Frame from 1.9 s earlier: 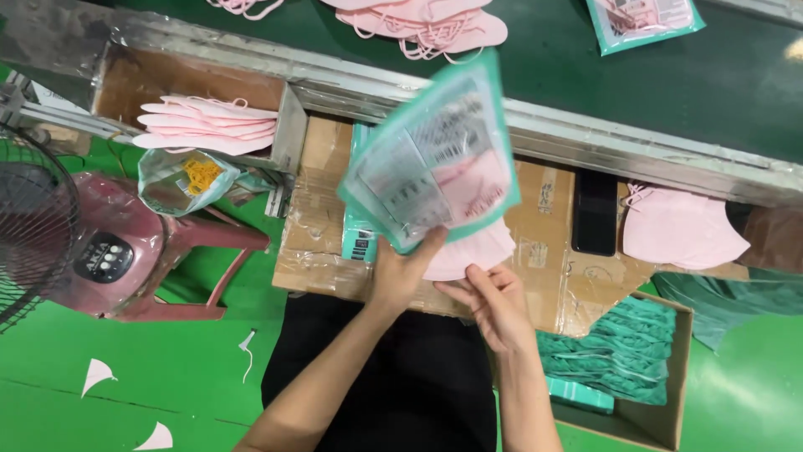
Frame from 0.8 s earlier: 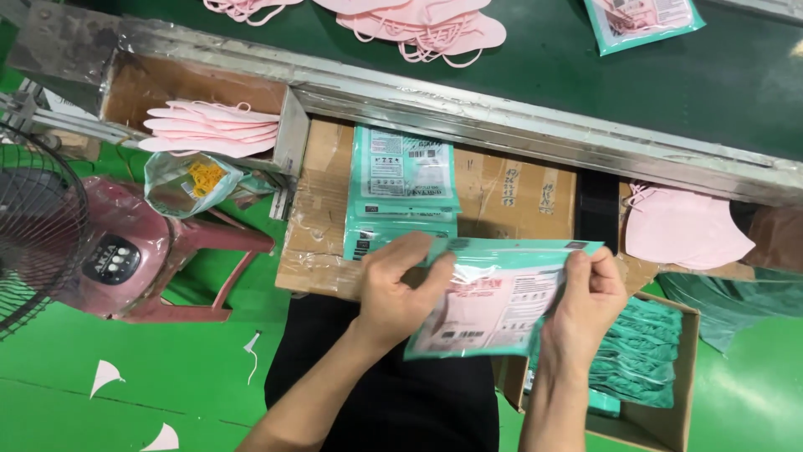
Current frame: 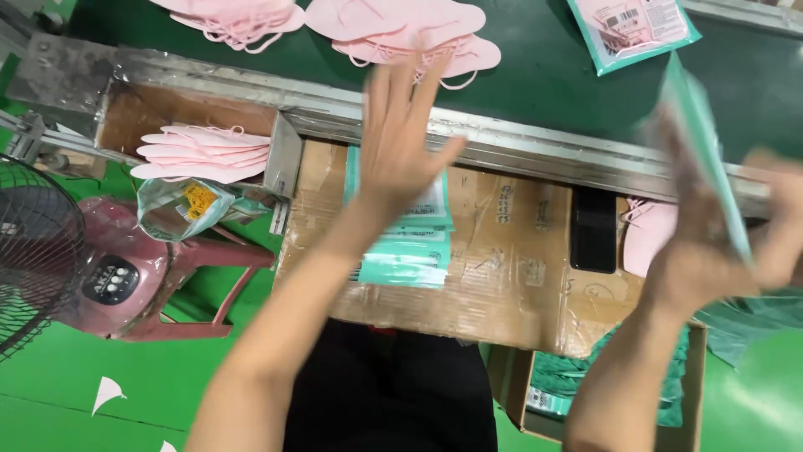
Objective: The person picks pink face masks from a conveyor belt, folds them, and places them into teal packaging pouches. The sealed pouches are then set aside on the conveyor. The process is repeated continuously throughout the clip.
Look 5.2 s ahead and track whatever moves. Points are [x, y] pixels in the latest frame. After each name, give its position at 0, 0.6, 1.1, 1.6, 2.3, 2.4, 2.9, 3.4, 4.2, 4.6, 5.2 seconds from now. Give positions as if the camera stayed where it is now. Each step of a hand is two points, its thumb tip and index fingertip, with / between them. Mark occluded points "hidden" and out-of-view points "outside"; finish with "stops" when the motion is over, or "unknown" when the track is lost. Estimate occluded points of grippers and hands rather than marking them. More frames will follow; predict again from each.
teal mask pouch: [696, 157] [784, 116] [784, 116] [784, 116] [784, 116] [784, 116] [784, 116] [784, 116] [784, 116] [784, 116] hidden
teal mask pouch: [420, 198] [420, 198] [420, 198] [420, 198] [420, 198] [420, 198] [384, 194] [422, 213] [445, 207] [388, 263] [396, 292]
stack of pink masks: [408, 35] [614, 277] [538, 255] [537, 256] [540, 266] [551, 263] [439, 250] [453, 261] [450, 216] [418, 245] [354, 306]
left hand: [464, 143]/[444, 59] [565, 285]/[594, 223] [506, 283]/[502, 252] [512, 281]/[513, 248] [504, 291]/[508, 235] [475, 271]/[488, 239] [410, 224]/[417, 214] [436, 270]/[439, 264] [475, 327]/[480, 291] [418, 283]/[416, 257] [325, 270]/[323, 259]
right hand: [703, 185]/[754, 189] [592, 273]/[622, 240] [538, 285]/[580, 231] [575, 260]/[566, 246] [550, 282]/[555, 263] [571, 270]/[573, 252] [461, 231]/[468, 212] [469, 246]/[479, 232] [480, 257]/[473, 246] [467, 273]/[475, 264] [439, 255]/[443, 248]

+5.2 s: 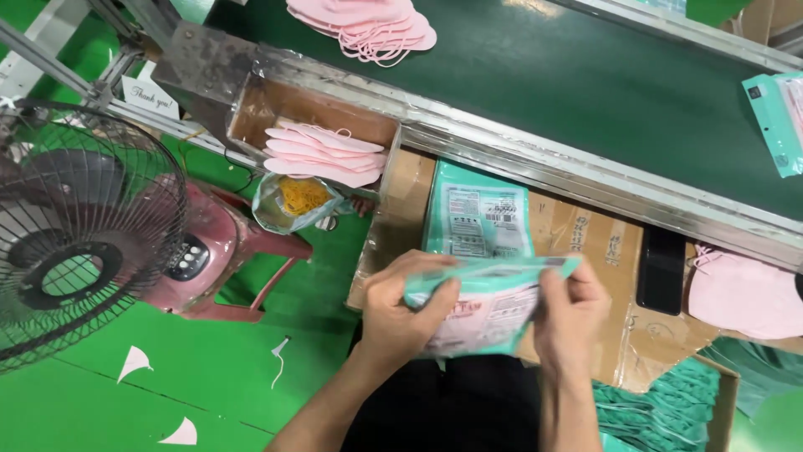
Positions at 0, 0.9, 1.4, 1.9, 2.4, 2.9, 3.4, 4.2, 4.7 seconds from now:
teal mask pouch: [487, 305] outside stops
teal mask pouch: [481, 216] [481, 216] [481, 216] [481, 216] [481, 216] [486, 221] [534, 243] [538, 218] [586, 311]
stack of pink masks: [364, 25] [510, 33] [649, 313] [632, 323] [631, 308] [534, 305] [552, 298] [571, 238] [579, 271]
left hand: [449, 278]/[447, 267] [545, 75]/[560, 43] [614, 364]/[617, 259] [591, 336]/[596, 278] [588, 325]/[591, 270] [484, 271]/[492, 262] [532, 287]/[540, 280] [546, 296]/[550, 285] [605, 321]/[611, 296]
right hand: [537, 275]/[541, 268] [699, 222]/[753, 186] [610, 328]/[667, 287] [597, 339]/[689, 293] [623, 332]/[626, 310] [566, 287]/[562, 270] [556, 288]/[570, 280] [565, 296]/[553, 286] [602, 319]/[621, 307]

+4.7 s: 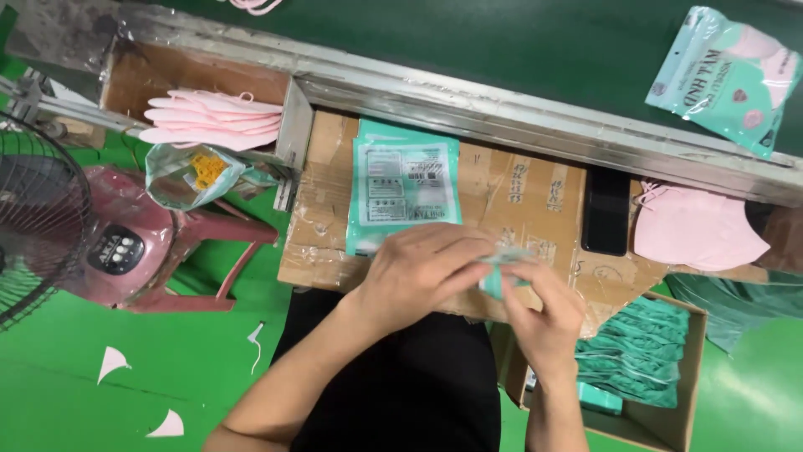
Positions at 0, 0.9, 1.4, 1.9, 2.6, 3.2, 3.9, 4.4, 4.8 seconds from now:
teal mask pouch: [496, 266] [496, 287] [679, 91] stops
stack of pink masks: [483, 226] [489, 301] hidden hidden hidden hidden hidden hidden hidden
stack of pink masks: hidden [359, 9] [397, 4] [710, 225] hidden hidden hidden hidden hidden
thick stack of pink masks: [696, 229] [696, 229] [696, 229] [694, 236] [694, 244] [607, 287] [573, 288] [548, 270] [395, 276]
left hand: [481, 270]/[483, 243] [484, 266]/[485, 254] [446, 52]/outside [536, 271]/[555, 225] [597, 327]/[610, 300] [555, 300]/[565, 246] [543, 309]/[549, 232] [531, 298]/[528, 257] [394, 323]/[373, 262]
right hand: [508, 273]/[523, 258] [530, 272]/[530, 260] [603, 151]/[650, 117] [695, 245]/[743, 234] [691, 255]/[730, 251] [581, 311]/[665, 261] [535, 302]/[590, 252] [553, 283]/[560, 261] [432, 271]/[434, 254]

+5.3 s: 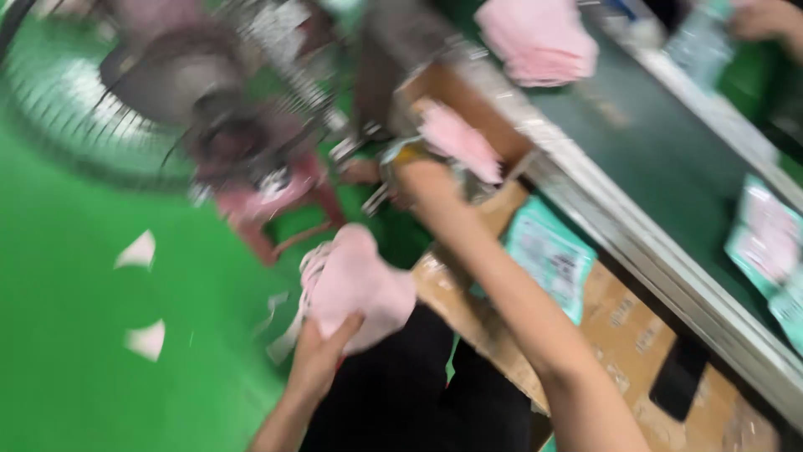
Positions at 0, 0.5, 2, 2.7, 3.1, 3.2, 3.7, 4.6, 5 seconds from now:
thick stack of pink masks: [355, 289] [383, 288] [419, 310] [441, 319] [439, 313] [449, 323] [519, 374] [564, 392] [629, 409]
yellow rubber band: hidden hidden hidden [442, 153] [561, 238] [621, 300] [645, 361] hidden hidden
left hand: [364, 320]/[359, 294] [379, 316]/[371, 284] [410, 342]/[412, 314] [431, 350]/[433, 320] [428, 347]/[430, 320] [437, 350]/[439, 324] [507, 393]/[510, 375] [548, 405]/[553, 388] [610, 407]/[617, 377]
right hand: [409, 188]/[408, 182] [408, 175]/[409, 179] [420, 177]/[422, 181] [451, 146]/[449, 140] [574, 233]/[571, 228] [619, 288]/[618, 282] [664, 373]/[669, 363] [642, 354]/[650, 354] [640, 411]/[654, 376]

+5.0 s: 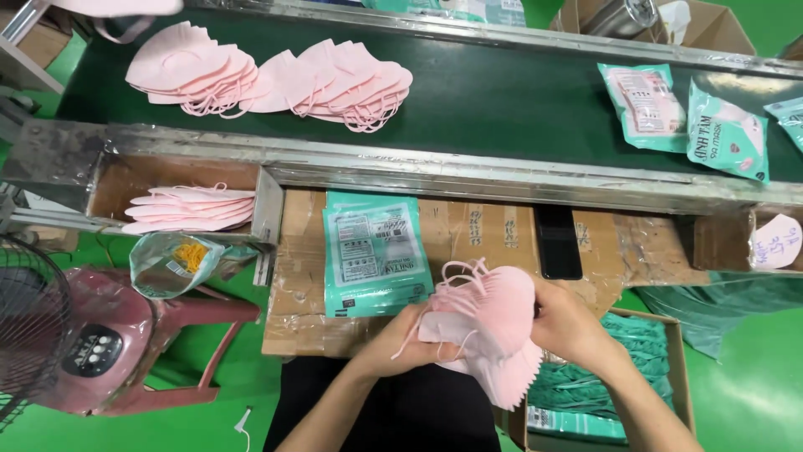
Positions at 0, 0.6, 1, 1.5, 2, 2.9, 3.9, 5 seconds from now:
thick stack of pink masks: [489, 329] [441, 346] [444, 354] [469, 322] [475, 346] [478, 333] [521, 410] [632, 256]
yellow rubber band: hidden [491, 335] [505, 323] hidden hidden hidden [540, 404] hidden
left hand: [458, 352]/[466, 309] [444, 346]/[455, 309] [448, 345]/[462, 321] [453, 338]/[469, 298] [455, 349]/[463, 312] [479, 344]/[481, 305] [518, 386]/[518, 358] [501, 404]/[507, 385]
right hand: [501, 321]/[494, 283] [518, 339]/[512, 330] [532, 318]/[523, 331] [527, 273]/[483, 279] [621, 273]/[527, 259] [514, 346]/[523, 321] [556, 429]/[562, 419] [606, 260]/[630, 239]

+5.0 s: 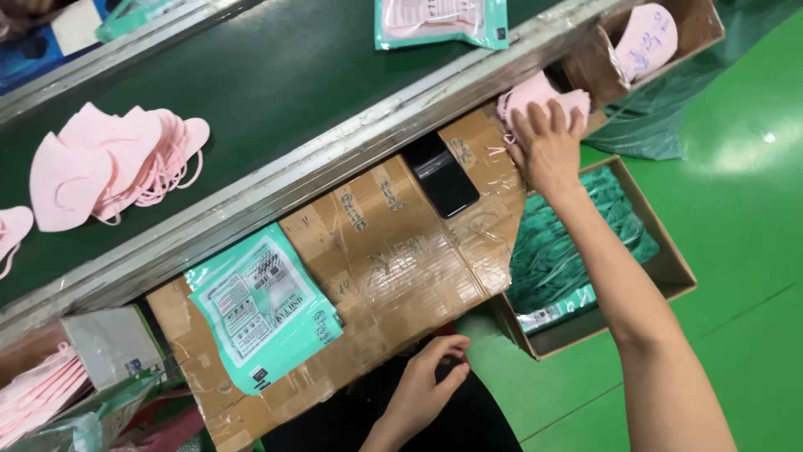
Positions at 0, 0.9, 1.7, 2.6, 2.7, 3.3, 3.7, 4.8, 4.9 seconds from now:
teal mask pouch: [262, 308] [262, 308] [262, 308] [262, 308] [240, 318] [220, 330] [260, 274] [290, 369] [300, 358]
stack of pink masks: [119, 163] [119, 138] [421, 256] [420, 240] [428, 232] [353, 301] [341, 303] [322, 343] [330, 337]
left hand: [465, 367]/[465, 342] [196, 184]/[100, 140] [416, 302]/[355, 234] [350, 329]/[329, 307] [301, 348]/[293, 340] [238, 361]/[235, 356] [225, 390]/[193, 368] [203, 424]/[193, 411] [201, 421]/[193, 410]
right hand: [507, 146]/[516, 113] [500, 154]/[509, 130] [410, 288]/[415, 208] [435, 242]/[430, 222] [421, 244]/[413, 221] [320, 308]/[317, 298] [315, 319]/[311, 299] [329, 326]/[332, 304] [349, 312]/[345, 299]

